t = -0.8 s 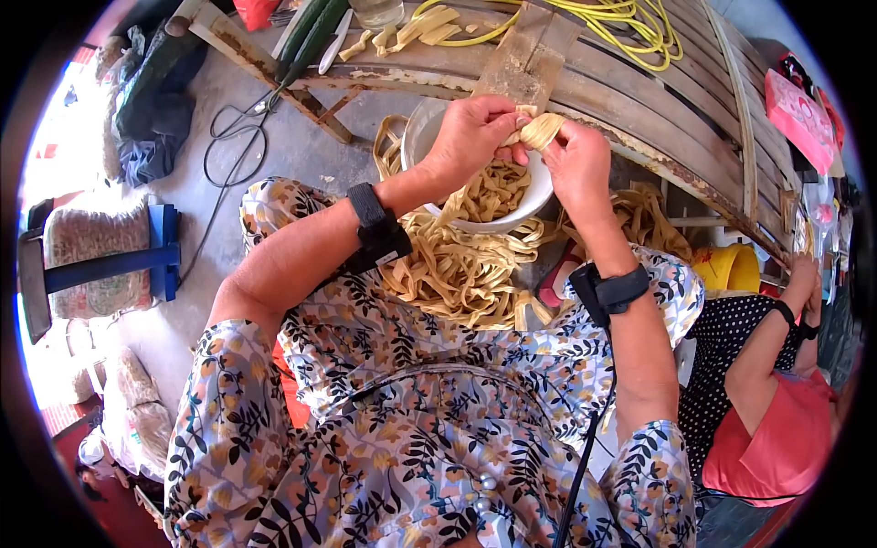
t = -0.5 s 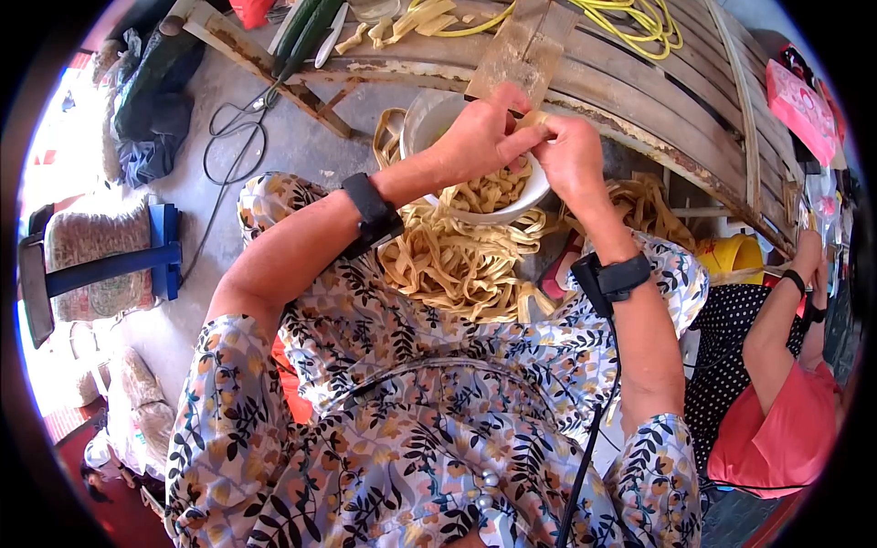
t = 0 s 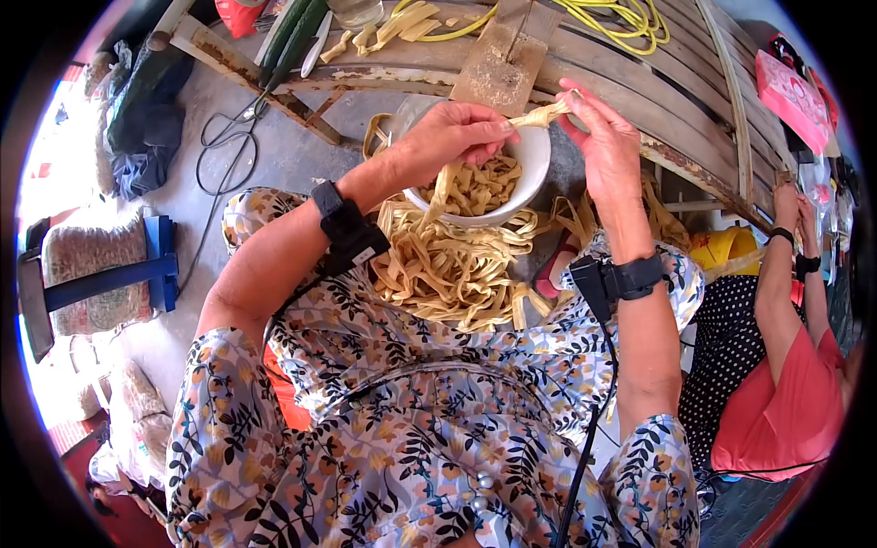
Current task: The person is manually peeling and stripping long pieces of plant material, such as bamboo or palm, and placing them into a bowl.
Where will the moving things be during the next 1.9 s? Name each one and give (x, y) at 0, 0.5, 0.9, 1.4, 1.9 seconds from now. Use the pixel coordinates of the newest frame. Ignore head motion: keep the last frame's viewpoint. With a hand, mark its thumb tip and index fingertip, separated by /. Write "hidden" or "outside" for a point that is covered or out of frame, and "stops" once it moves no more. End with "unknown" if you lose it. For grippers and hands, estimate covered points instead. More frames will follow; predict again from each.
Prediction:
long pale yellow strip: (528, 119) (514, 122) (518, 89) (519, 37) (516, 17)
left hand: (506, 120)/(512, 139) (495, 121)/(497, 143) (482, 85)/(476, 108) (478, 39)/(475, 58) (484, 12)/(482, 27)
right hand: (573, 97)/(564, 88) (534, 110)/(529, 113) (566, 72)/(550, 86) (589, 32)/(572, 51) (580, 27)/(565, 44)

